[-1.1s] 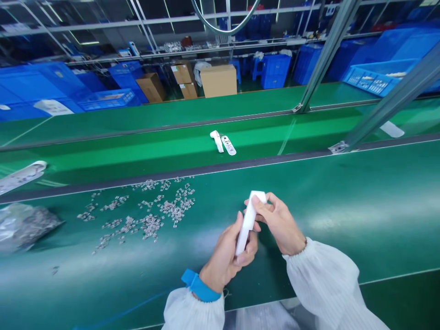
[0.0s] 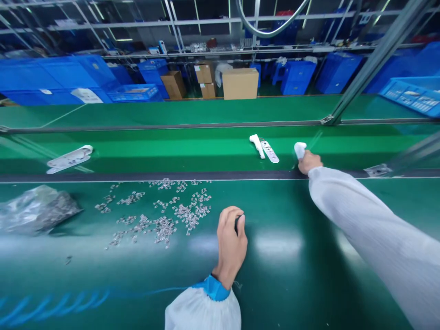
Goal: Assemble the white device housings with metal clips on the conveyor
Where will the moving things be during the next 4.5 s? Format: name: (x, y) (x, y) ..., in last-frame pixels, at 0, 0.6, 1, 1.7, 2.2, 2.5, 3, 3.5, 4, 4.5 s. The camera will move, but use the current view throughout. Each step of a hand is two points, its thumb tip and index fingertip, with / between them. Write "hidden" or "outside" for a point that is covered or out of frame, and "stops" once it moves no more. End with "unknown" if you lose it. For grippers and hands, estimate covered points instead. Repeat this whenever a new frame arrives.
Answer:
white plastic device housing: (300, 152) outside stops
white plastic device housing: (261, 148) (273, 146) (292, 221) (370, 265) (329, 257) (321, 257) (305, 251) (301, 252) (290, 248) (289, 246)
left hand: (242, 217)/(246, 215) (218, 228)/(216, 215) (204, 188)/(206, 190) (234, 201)/(233, 205) (250, 233)/(255, 230) (279, 248)/(274, 221) (281, 249)/(279, 225) (279, 257)/(276, 224) (276, 260)/(269, 225) (276, 259)/(270, 228)
right hand: (301, 157)/(305, 153) (280, 151)/(282, 142) (293, 219)/(286, 201) (307, 201)/(292, 210) (299, 210)/(283, 214) (299, 206)/(289, 226) (292, 218)/(274, 227) (292, 228)/(273, 216) (286, 233)/(271, 216) (282, 234)/(266, 221)

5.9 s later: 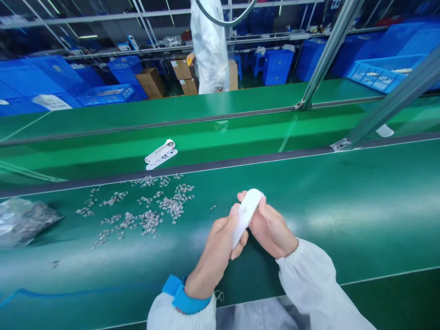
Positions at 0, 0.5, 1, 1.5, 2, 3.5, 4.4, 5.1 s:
white plastic device housing: (245, 215) (259, 212) (248, 195) (254, 136) (317, 131) stops
white plastic device housing: (161, 154) (161, 154) (161, 154) (187, 150) (206, 141) (259, 204) (248, 205) (246, 211)
left hand: (242, 211)/(247, 241) (274, 239)/(274, 225) (264, 226)/(263, 218) (178, 166)/(181, 161) (194, 153)/(188, 149) (250, 224)/(252, 204) (244, 207)/(254, 203) (248, 222)/(247, 219)
right hand: (262, 194)/(244, 194) (252, 191)/(268, 194) (243, 204)/(251, 200) (262, 147)/(260, 141) (254, 141)/(248, 140) (262, 196)/(249, 198) (248, 195)/(248, 191) (265, 190)/(245, 193)

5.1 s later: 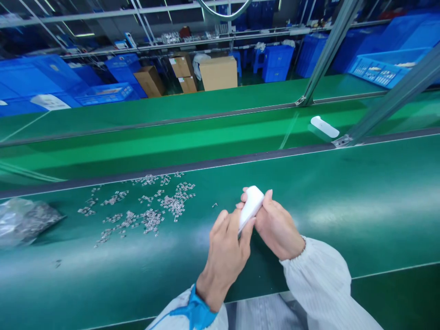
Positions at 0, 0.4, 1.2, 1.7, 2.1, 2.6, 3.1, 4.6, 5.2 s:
white plastic device housing: (250, 207) (252, 209) (252, 215) (277, 137) (276, 123) (269, 135) (269, 135) hidden hidden
pile of small metal clips: (144, 206) (144, 206) (144, 206) (144, 206) (144, 206) (144, 206) (120, 212) (147, 206) (123, 213)
left hand: (250, 219)/(249, 216) (246, 226)/(249, 214) (254, 214)/(261, 221) (214, 204)/(208, 199) (207, 212)/(203, 207) (194, 220)/(190, 208) (168, 199)/(171, 194) (135, 199)/(131, 194) (176, 190)/(173, 185)
right hand: (267, 187)/(246, 191) (272, 188)/(254, 188) (260, 191)/(246, 197) (269, 148)/(267, 145) (276, 136)/(279, 133) (278, 145)/(287, 140) (256, 182)/(258, 170) (254, 200)/(254, 195) (254, 200)/(254, 196)

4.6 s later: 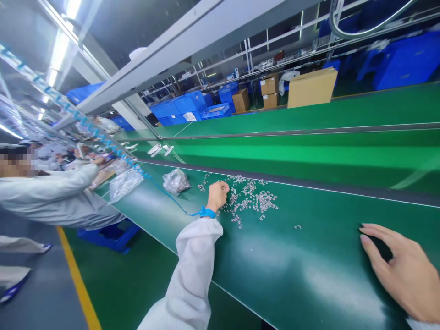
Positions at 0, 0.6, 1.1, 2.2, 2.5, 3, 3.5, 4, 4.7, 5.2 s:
pile of small metal clips: (242, 196) (234, 196) (234, 196) (236, 193) (235, 192) (249, 194) (258, 196) (254, 195) (235, 195) (233, 193)
left hand: (231, 187)/(229, 182) (263, 191)/(260, 186) (262, 184)/(259, 181) (266, 201)/(264, 187) (254, 194)/(258, 191) (260, 178)/(257, 176) (265, 165)/(261, 162) (271, 180)/(268, 176) (257, 205)/(253, 192) (266, 193)/(264, 181)
right hand: (362, 239)/(359, 232) (363, 239)/(360, 234) (362, 239)/(360, 235) (279, 214)/(274, 211) (305, 221)/(299, 216) (308, 220)/(301, 218) stops

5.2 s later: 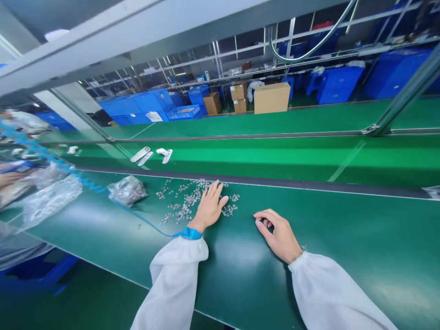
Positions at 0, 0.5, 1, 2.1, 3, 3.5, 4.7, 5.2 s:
white plastic device housing: (165, 155) (165, 155) (165, 155) (165, 155) (165, 155) (165, 155) hidden (278, 198)
left hand: (226, 198)/(225, 186) (261, 179)/(261, 175) (263, 178)/(264, 176) (262, 178)/(264, 175) (227, 198)/(227, 197) (263, 187)/(268, 188) unknown
right hand: (259, 222)/(254, 220) (294, 187)/(291, 182) (289, 188)/(286, 184) (289, 188)/(287, 184) (289, 189)/(287, 184) (289, 190)/(286, 185) (290, 189)/(286, 185) (306, 189)/(283, 189)

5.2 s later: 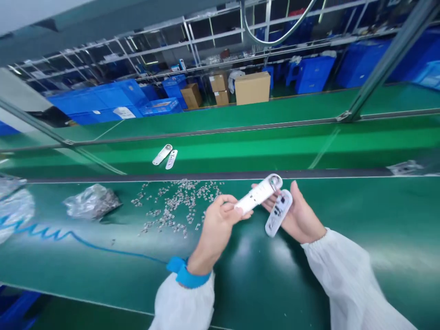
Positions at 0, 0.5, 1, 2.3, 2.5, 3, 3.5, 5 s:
white plastic device housing: (261, 195) (297, 221) (298, 230) (286, 236) (285, 235) (280, 237) (292, 242) (303, 197)
left hand: (246, 209)/(238, 202) (271, 242)/(278, 238) (281, 247)/(283, 250) (278, 254)/(271, 226) (278, 257)/(271, 229) (265, 233)/(277, 225) (279, 250)/(281, 241) (255, 221)/(248, 207)
right hand: (290, 181)/(268, 183) (301, 201)/(286, 203) (298, 201)/(285, 204) (285, 232)/(270, 218) (282, 232)/(268, 221) (283, 222)/(283, 217) (307, 217)/(282, 212) (283, 187)/(285, 189)

